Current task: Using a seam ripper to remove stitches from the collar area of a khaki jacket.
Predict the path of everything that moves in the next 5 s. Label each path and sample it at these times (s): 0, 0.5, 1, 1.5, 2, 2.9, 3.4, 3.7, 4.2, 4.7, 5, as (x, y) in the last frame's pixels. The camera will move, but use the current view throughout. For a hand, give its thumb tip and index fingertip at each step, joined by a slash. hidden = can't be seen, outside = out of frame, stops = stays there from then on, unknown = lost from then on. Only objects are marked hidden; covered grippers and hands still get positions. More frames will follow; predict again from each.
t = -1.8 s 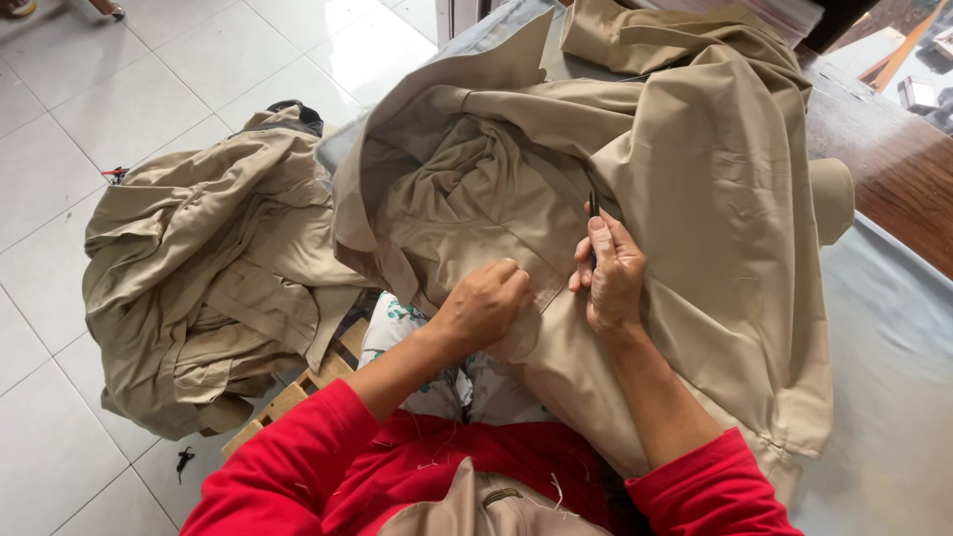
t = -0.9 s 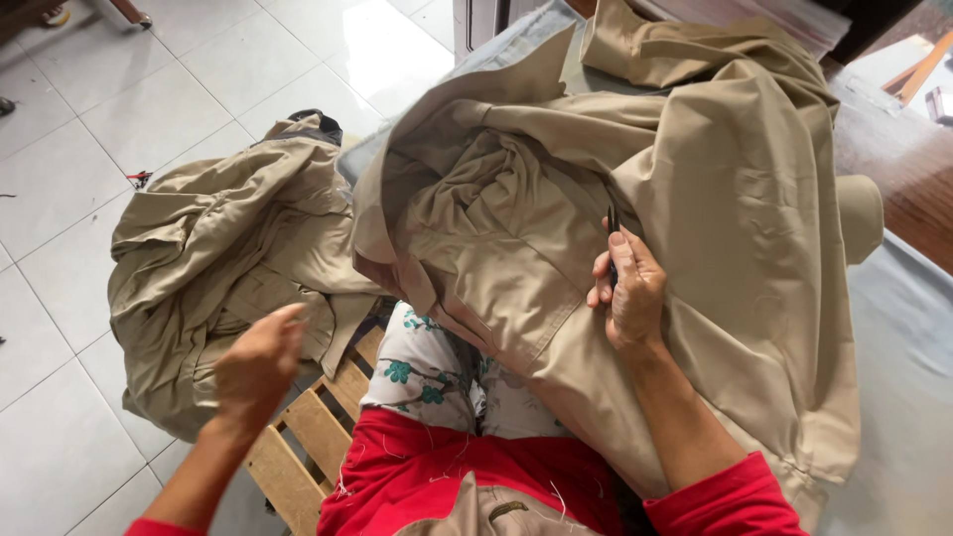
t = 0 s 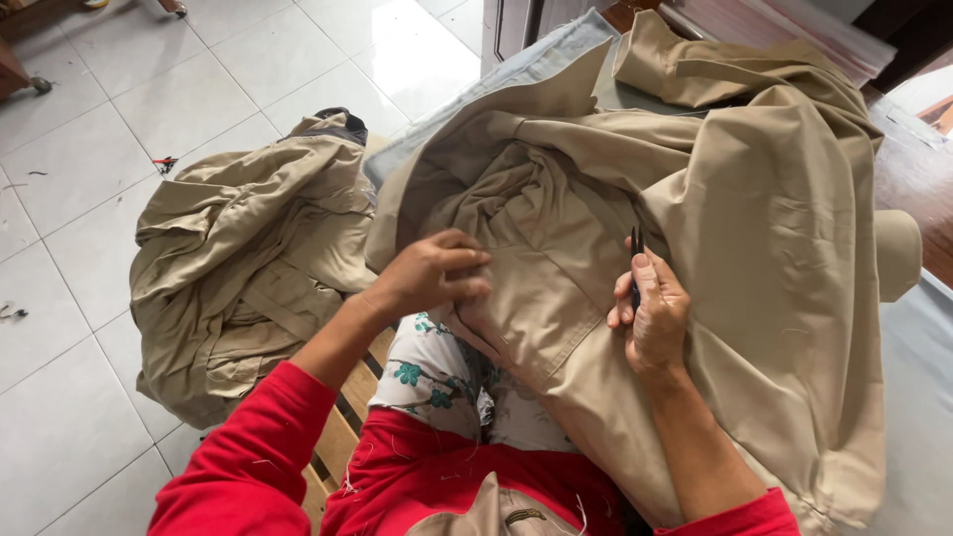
khaki jacket: (670, 246) (669, 240) (660, 244) (640, 253) (640, 253) (625, 287) (648, 287) (677, 248) (713, 198) (680, 235) (657, 216)
black thread snips: (637, 253) (632, 254) (623, 255) (517, 376) outside outside outside outside outside outside (818, 367)
left hand: (487, 293)/(490, 269) (266, 428)/(281, 404) (294, 363)/(261, 360) (464, 394)/(467, 362) (413, 346)/(415, 331) (478, 271)/(471, 255) (458, 79)/(458, 69) unknown
right hand: (643, 264)/(633, 249) (637, 268)/(625, 251) (625, 265)/(621, 245) (484, 406)/(487, 371) outside outside outside unknown

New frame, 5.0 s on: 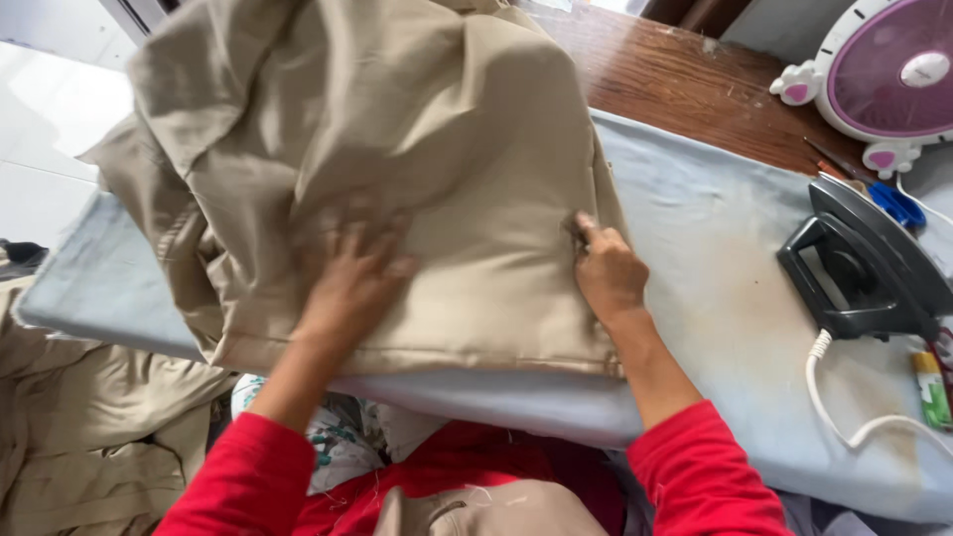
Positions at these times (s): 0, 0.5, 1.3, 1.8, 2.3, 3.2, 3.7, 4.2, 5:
khaki jacket: (387, 186) (403, 209) (393, 203) (389, 207) (396, 210) (397, 205) (386, 198) (433, 195) (423, 220)
black thread snips: (576, 234) (656, 333) (630, 242) (588, 258) (526, 321) (417, 283) (595, 215) (513, 233) (360, 265)
left hand: (421, 266)/(406, 220) (476, 375)/(465, 364) (558, 341)/(523, 257) (450, 313)/(457, 263) (378, 304)/(392, 270) (364, 301)/(382, 271) (170, 272)/(139, 250) (73, 339)/(109, 290) (260, 308)/(267, 290)
right hand: (595, 247)/(592, 221) (649, 345)/(648, 347) (602, 268)/(599, 263) (574, 272)/(577, 271) (498, 348)/(507, 356) (427, 314)/(427, 307) (574, 230)/(595, 209) (730, 244)/(738, 198) (350, 277)/(346, 271)

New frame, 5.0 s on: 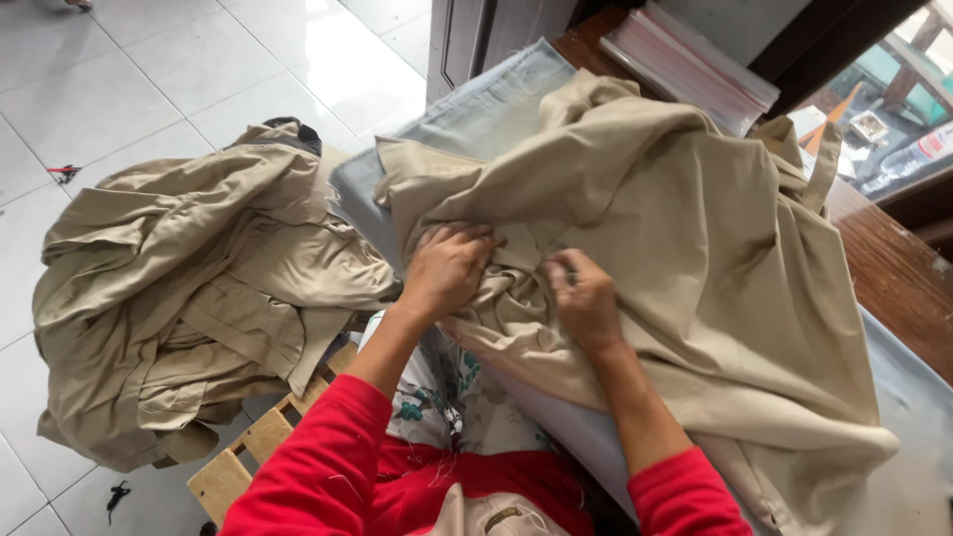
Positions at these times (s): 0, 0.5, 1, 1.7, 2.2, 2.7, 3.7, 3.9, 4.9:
khaki jacket: (640, 268) (631, 267) (619, 284) (614, 278) (619, 258) hidden hidden (843, 190) (658, 293)
black thread snips: (569, 274) (625, 318) (671, 441) (746, 507) (859, 502) (863, 472) hidden hidden outside
left hand: (495, 262)/(502, 252) (489, 266)/(501, 249) (485, 268)/(501, 250) (486, 261)/(500, 244) (487, 259)/(480, 255) unknown
right hand: (557, 278)/(554, 272) (588, 340)/(580, 333) (635, 442)/(626, 436) (701, 481)/(695, 501) (830, 485)/(849, 485) (842, 458)/(795, 459) unknown

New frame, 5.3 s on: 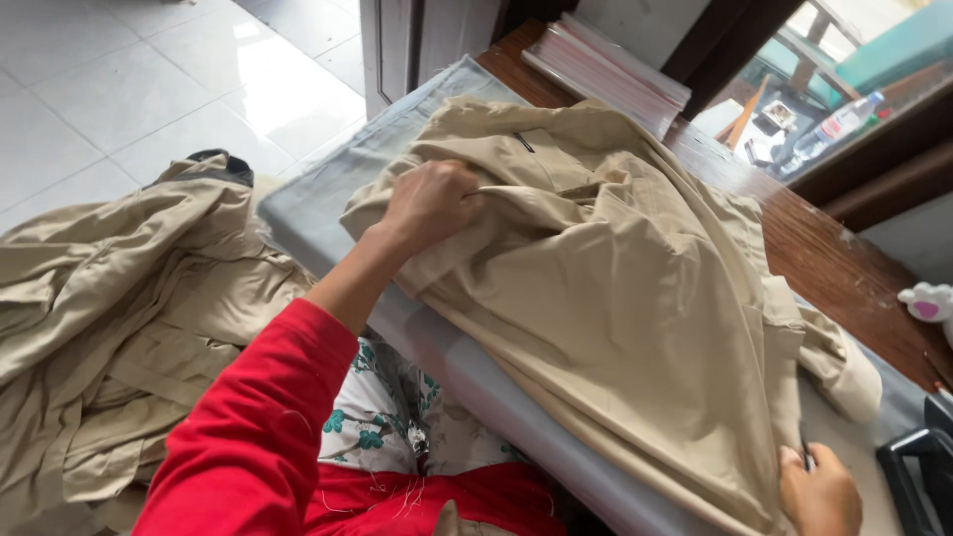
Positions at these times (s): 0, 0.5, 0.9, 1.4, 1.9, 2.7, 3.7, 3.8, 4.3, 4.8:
khaki jacket: (610, 283) (611, 306) (599, 312) (605, 310) (598, 305) (612, 322) (620, 314) stops
black thread snips: (807, 453) (726, 369) (648, 289) (566, 256) (595, 229) (613, 269) (611, 272) (614, 274) (527, 299) (547, 329)
left hand: (475, 205)/(459, 217) (495, 161)/(485, 131) (361, 263)/(353, 245) (483, 235)/(491, 225) (439, 248)/(442, 217) (513, 276)/(520, 262) (462, 272)/(458, 275) (459, 269)/(453, 269) (386, 287)/(397, 291) (356, 350)/(359, 355)

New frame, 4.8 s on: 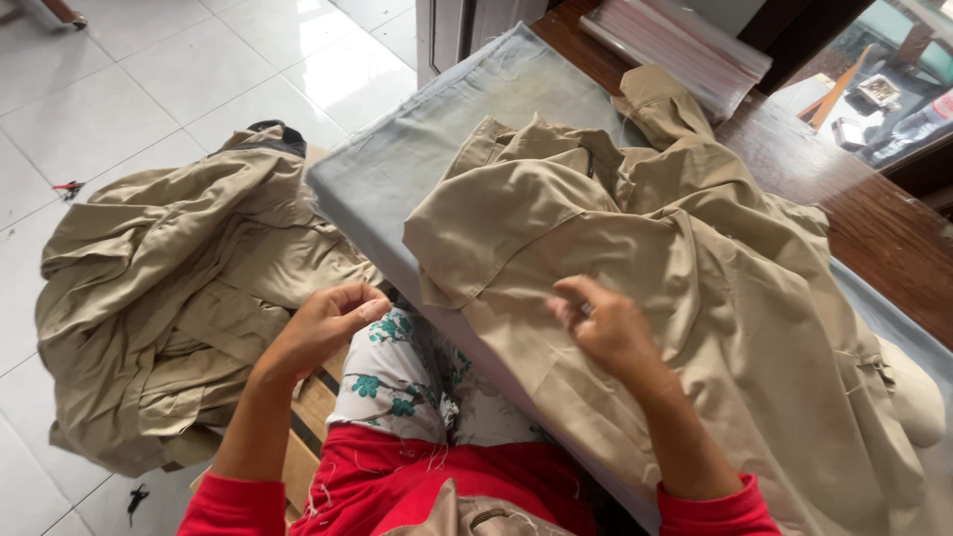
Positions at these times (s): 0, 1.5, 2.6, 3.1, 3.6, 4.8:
khaki jacket: (663, 298) (650, 304) (639, 302) (675, 316) (706, 328) (635, 308)
black thread snips: (582, 307) (647, 273) (727, 529) outside outside hidden
left hand: (388, 313)/(391, 318) (554, 245)/(552, 210) (540, 233)/(553, 219) (518, 190)/(523, 177) (586, 185)/(592, 168) (535, 231)/(517, 145)
right hand: (551, 334)/(543, 326) (635, 292)/(637, 278) (705, 525)/(684, 514) outside outside (761, 415)/(832, 414)

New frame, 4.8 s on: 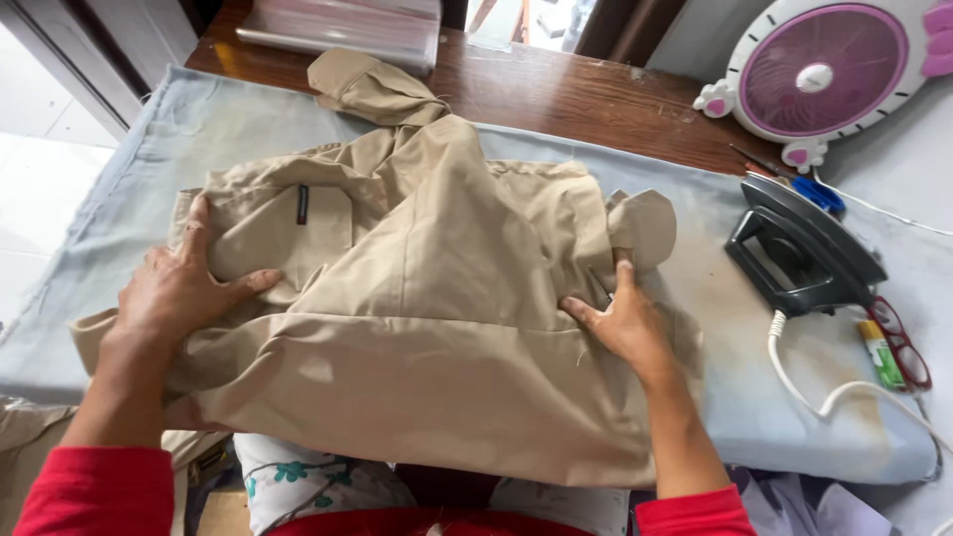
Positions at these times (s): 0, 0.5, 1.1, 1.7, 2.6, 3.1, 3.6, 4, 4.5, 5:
khaki jacket: (417, 290) (413, 222) (415, 218) (397, 298) (413, 279) (411, 258) (379, 264) (405, 279) (370, 269) (389, 254)
black thread snips: hidden (631, 202) (697, 258) (724, 371) (551, 240) (597, 151) (739, 251) (738, 299) (704, 246) (693, 306)
left hand: (275, 280)/(201, 203) (230, 143)/(156, 96) (186, 183)/(186, 180) (115, 353)/(80, 297) (242, 359)/(178, 360) (296, 333)/(291, 308) outside (235, 321)/(208, 271) (219, 153)/(212, 134) (254, 339)/(253, 327)
right hand: (569, 306)/(617, 269) (626, 219)/(629, 202) (687, 226)/(697, 232) (703, 385)/(712, 377) (534, 257)/(526, 214) (576, 164)/(585, 168) (727, 261)/(731, 281) (715, 306)/(725, 312) (692, 253)/(686, 266) (669, 324)/(664, 327)

